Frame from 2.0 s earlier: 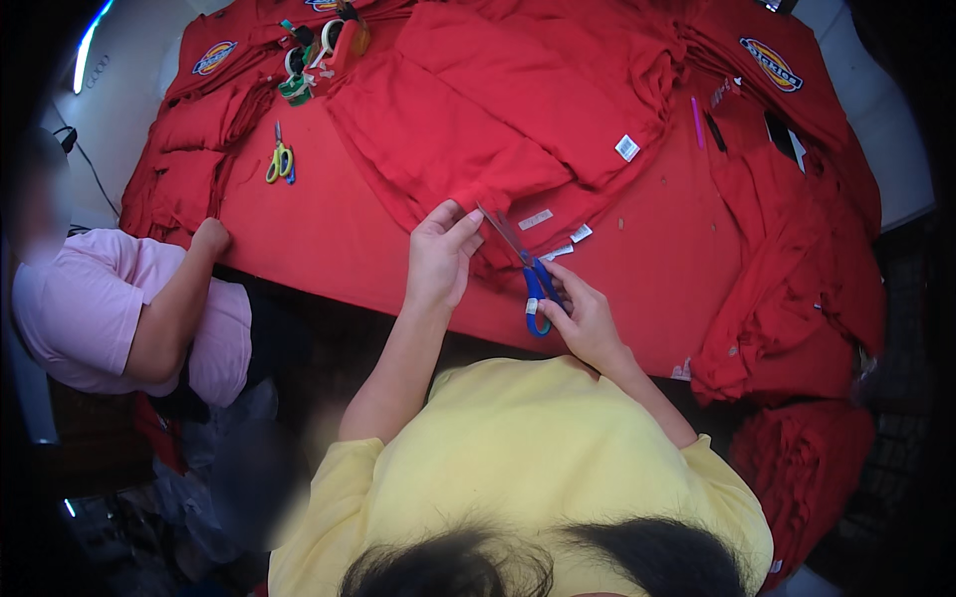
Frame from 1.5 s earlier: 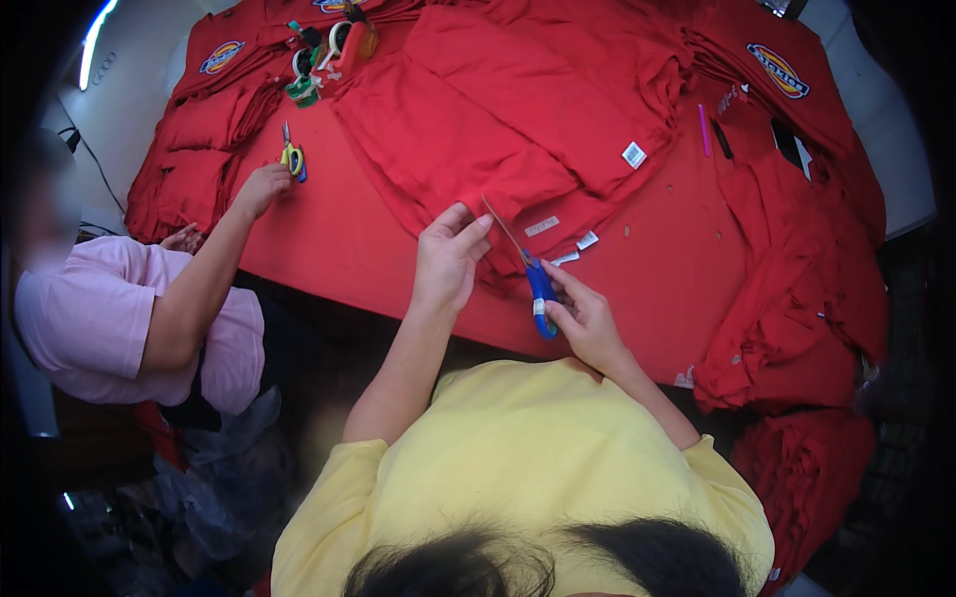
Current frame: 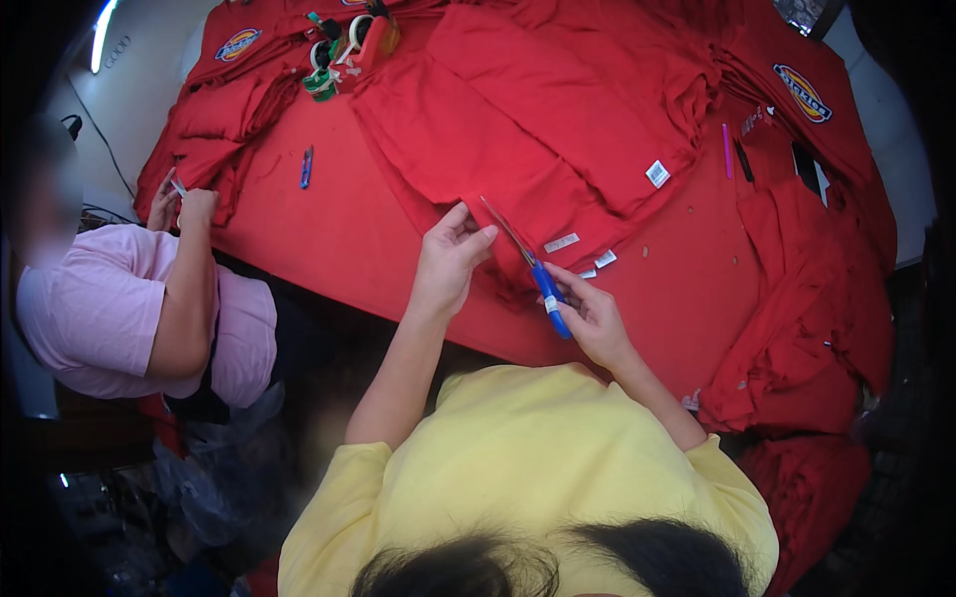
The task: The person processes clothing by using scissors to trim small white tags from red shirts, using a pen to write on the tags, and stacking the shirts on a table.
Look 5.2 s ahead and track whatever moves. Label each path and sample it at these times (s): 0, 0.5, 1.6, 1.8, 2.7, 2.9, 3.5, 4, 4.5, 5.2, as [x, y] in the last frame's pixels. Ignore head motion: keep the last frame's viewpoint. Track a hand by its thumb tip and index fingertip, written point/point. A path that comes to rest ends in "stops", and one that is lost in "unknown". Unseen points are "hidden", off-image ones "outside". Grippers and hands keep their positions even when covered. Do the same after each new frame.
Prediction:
blue-handled scissors: [538, 269] [530, 266] [513, 246] [508, 245] [495, 227] [494, 226] [483, 212] [476, 202] [469, 191] [455, 178]
red shirt: [496, 148] [491, 147] [481, 129] [481, 129] [481, 125] [477, 122] [472, 121] stops
left hand: [493, 227]/[488, 196] [476, 217]/[476, 193] [470, 209]/[470, 183] [461, 201]/[461, 175] [457, 198]/[456, 170] [442, 179]/[443, 157] [432, 168]/[433, 146] [426, 166]/[424, 140] [420, 153]/[418, 129] [413, 142]/[415, 121]
right hand: [554, 304]/[547, 266] [547, 302]/[541, 270] [527, 279]/[523, 250] [523, 281]/[522, 241] [510, 259]/[509, 230] [507, 258]/[506, 232] [496, 243]/[497, 218] [492, 230]/[490, 202] [486, 218]/[484, 191] [469, 203]/[471, 177]

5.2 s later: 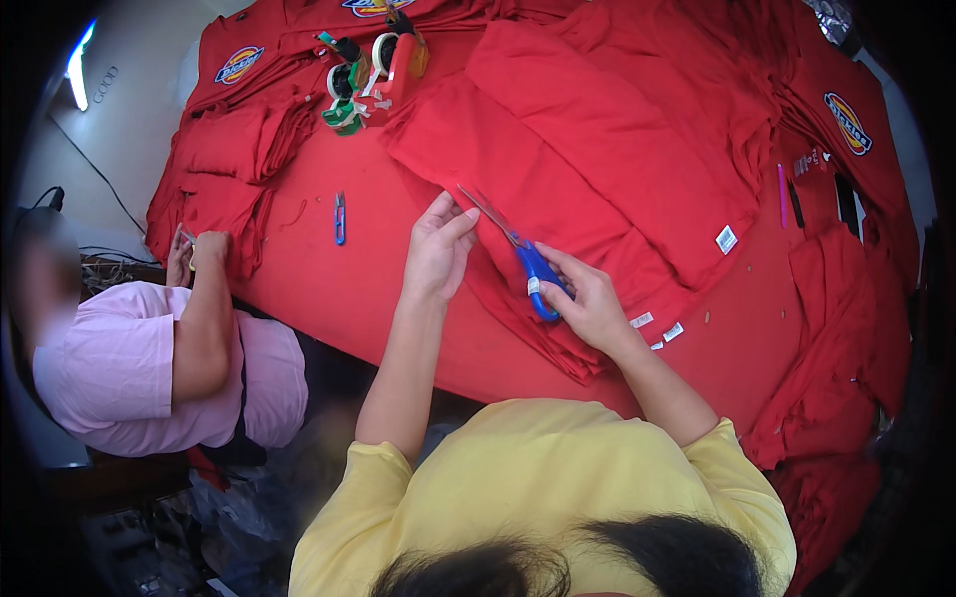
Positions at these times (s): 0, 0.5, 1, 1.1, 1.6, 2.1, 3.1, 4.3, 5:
blue-handled scissors: [524, 251] [517, 243] [512, 229] [510, 231] [505, 221] [497, 210] [489, 206] [497, 203] [523, 160]
red shirt: [538, 181] [534, 182] [534, 179] [533, 178] [533, 176] [532, 177] [529, 174] [528, 173] [496, 163]
left hand: [477, 212]/[474, 182] [461, 199]/[457, 171] [463, 196]/[458, 167] [457, 189]/[451, 162] [452, 185]/[449, 161] [447, 178]/[444, 154] [450, 181]/[443, 149] [453, 176]/[445, 144] [472, 190]/[459, 154]
right hand: [543, 283]/[540, 247] [539, 275]/[534, 241] [533, 261]/[528, 235] [532, 261]/[526, 231] [524, 250]/[519, 220] [516, 237]/[513, 212] [505, 237]/[505, 201] [514, 232]/[510, 195] [520, 210]/[523, 164]

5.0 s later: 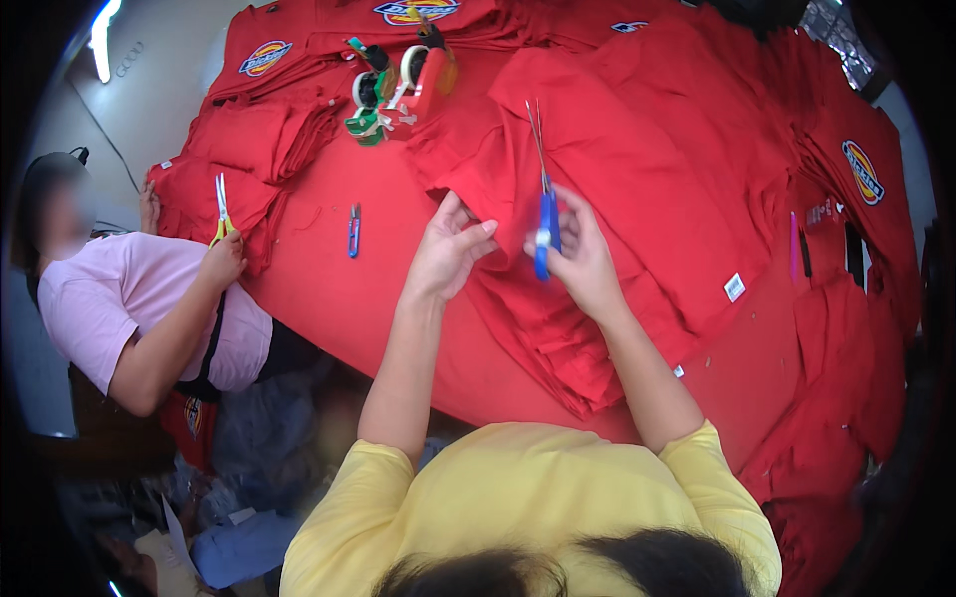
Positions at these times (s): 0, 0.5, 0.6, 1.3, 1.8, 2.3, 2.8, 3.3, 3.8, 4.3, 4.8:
blue-handled scissors: [547, 197] [532, 245] [540, 265] [529, 270] [525, 273] [541, 207] [531, 256] [529, 258] [523, 255] stops
red shirt: [520, 197] [554, 217] [555, 218] [554, 231] [554, 230] [517, 215] [562, 217] stops
left hand: [493, 223]/[483, 183] [470, 214]/[467, 195] [472, 213]/[467, 192] [473, 214]/[467, 190] [473, 214]/[466, 191] [466, 204]/[464, 190] [458, 200]/[460, 183] [464, 199]/[465, 183] [459, 203]/[458, 181] [475, 209]/[471, 180] [478, 207]/[468, 176]
right hand: [539, 247]/[546, 200] [537, 280]/[546, 234] [550, 298]/[554, 250] [548, 297]/[544, 254] [546, 303]/[538, 267] [531, 246]/[547, 198] [549, 289]/[549, 241] [545, 285]/[542, 241] [541, 286]/[543, 237] [539, 277]/[538, 233] [543, 276]/[527, 243]

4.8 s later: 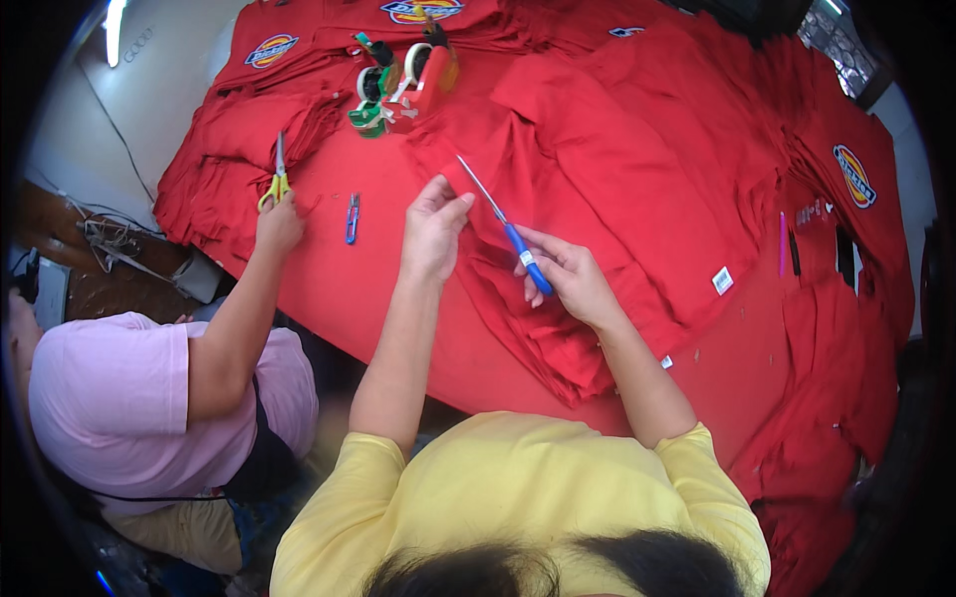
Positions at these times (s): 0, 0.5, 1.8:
blue-handled scissors: [509, 230] [751, 389] [735, 420]
red shirt: [553, 201] [546, 236] [557, 259]
left hand: [470, 194]/[462, 165] [375, 123]/[370, 116] [524, 261]/[531, 241]
right hand: [532, 260]/[517, 229] [747, 403]/[756, 388] [578, 393]/[578, 380]

